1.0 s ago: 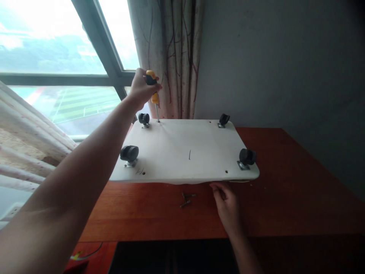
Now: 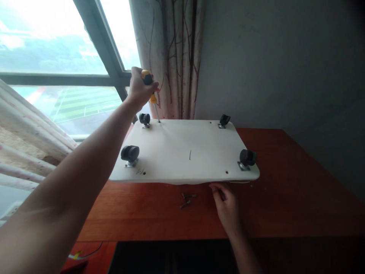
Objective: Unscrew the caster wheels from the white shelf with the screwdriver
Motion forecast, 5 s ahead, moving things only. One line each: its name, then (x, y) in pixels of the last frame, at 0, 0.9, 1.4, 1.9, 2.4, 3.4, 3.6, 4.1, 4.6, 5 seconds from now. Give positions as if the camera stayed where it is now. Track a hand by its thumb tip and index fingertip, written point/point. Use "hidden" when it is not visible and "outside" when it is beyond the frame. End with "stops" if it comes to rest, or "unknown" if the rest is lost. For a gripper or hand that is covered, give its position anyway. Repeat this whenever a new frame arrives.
left hand: (157, 86)/(146, 74) (157, 93)/(152, 63) (156, 92)/(158, 68) (156, 88)/(158, 76) (154, 86)/(153, 83) unknown

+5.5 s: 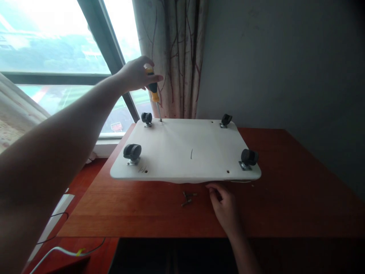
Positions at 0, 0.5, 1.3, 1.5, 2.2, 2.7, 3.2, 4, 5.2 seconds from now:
yellow and black screwdriver: (155, 92) (155, 93) (151, 92) (150, 92) (154, 89) (145, 109) (145, 108) (158, 152) (149, 208)
dark metal screw: (161, 119) (161, 120) (161, 120) (161, 120) (161, 120) (161, 120) (161, 121) (187, 155) hidden
left hand: (161, 82)/(155, 71) (156, 89)/(162, 77) (158, 80)/(155, 77) (158, 76)/(154, 74) (160, 81)/(155, 73) (164, 114)/(165, 108) (161, 121)/(168, 118) (173, 153)/(183, 147) (161, 203)/(172, 196)

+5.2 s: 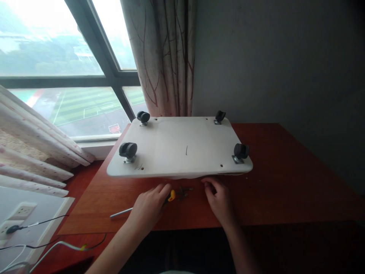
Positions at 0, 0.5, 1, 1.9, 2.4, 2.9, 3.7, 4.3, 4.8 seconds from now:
yellow and black screwdriver: (147, 205) (179, 223) (212, 230) (224, 198) stops
white shelf board with casters: (181, 145) (181, 145) (181, 145) (181, 145) (181, 145) (181, 145) (181, 146) (180, 147) (181, 108)
white scalloped rail: (182, 177) (182, 177) (182, 177) (182, 177) (182, 177) (182, 177) (184, 178) (182, 180) (190, 78)
left hand: (158, 199)/(169, 192) (209, 255)/(215, 252) (213, 248)/(229, 243) (156, 198)/(161, 188) (152, 200)/(159, 191) (151, 201)/(160, 193) (121, 153)/(124, 140) (121, 144)/(126, 136) (107, 120)/(109, 123)
right hand: (207, 184)/(202, 183) (201, 201)/(191, 210) unknown

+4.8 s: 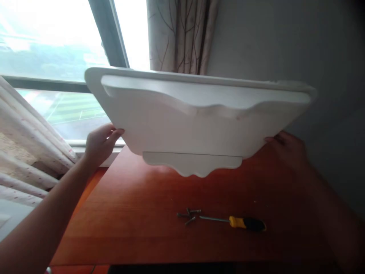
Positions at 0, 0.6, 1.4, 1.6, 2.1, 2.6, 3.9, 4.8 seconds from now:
white shelf board with casters: (197, 126) (192, 154) (190, 158) stops
white scalloped rail: (192, 163) (194, 177) (192, 177) (192, 177) (192, 175) (192, 175) (192, 174) (193, 171)
white scalloped rail: (208, 100) (192, 123) (191, 131) stops
left hand: (121, 131)/(121, 134) (138, 145)/(137, 155) (141, 151)/(137, 158) (138, 154)/(140, 154) (143, 178)/(142, 172) (143, 178)/(142, 172) (143, 178)/(145, 171) (143, 176)/(143, 167)
right hand: (264, 140)/(263, 138) (244, 151)/(243, 154) (240, 156)/(239, 159) (245, 160)/(241, 158) (245, 180)/(241, 175) (245, 180)/(243, 176) (245, 181)/(242, 174) (247, 179)/(245, 173)

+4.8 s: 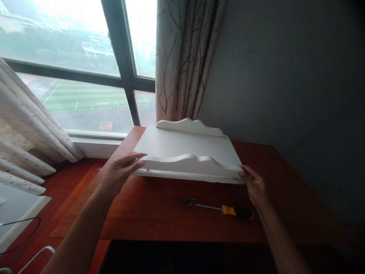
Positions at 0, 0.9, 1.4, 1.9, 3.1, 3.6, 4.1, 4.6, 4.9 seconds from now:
left hand: (146, 163)/(145, 156) (149, 154)/(151, 148) (144, 154)/(146, 150) (155, 124)/(153, 121) (162, 125)/(160, 122) stops
right hand: (240, 173)/(239, 167) (231, 163)/(229, 159) (235, 164)/(231, 162) (227, 136)/(227, 134) (219, 132)/(220, 130) stops

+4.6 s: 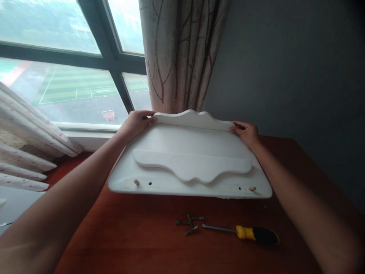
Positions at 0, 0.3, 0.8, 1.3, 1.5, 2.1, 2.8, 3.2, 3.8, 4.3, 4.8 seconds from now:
white scalloped rail: (194, 119) (194, 119) (194, 119) (194, 119) (194, 119) (193, 116) (195, 127) (196, 133) stops
left hand: (156, 120)/(154, 116) (156, 120)/(154, 115) (155, 120)/(154, 115) (155, 120)/(154, 115) (155, 120)/(153, 115) (151, 113)/(151, 112) (153, 126)/(153, 123) (153, 132)/(154, 126) (135, 132)/(136, 127) (132, 139)/(141, 138) (143, 132)/(148, 131)
right hand: (229, 128)/(232, 122) (230, 127)/(232, 122) (230, 127)/(231, 122) (229, 127)/(232, 122) (230, 127)/(232, 122) (232, 122)/(233, 119) (236, 134)/(237, 130) (237, 139)/(235, 133) (260, 147)/(256, 152) (260, 158)/(255, 152) (251, 152)/(248, 144)

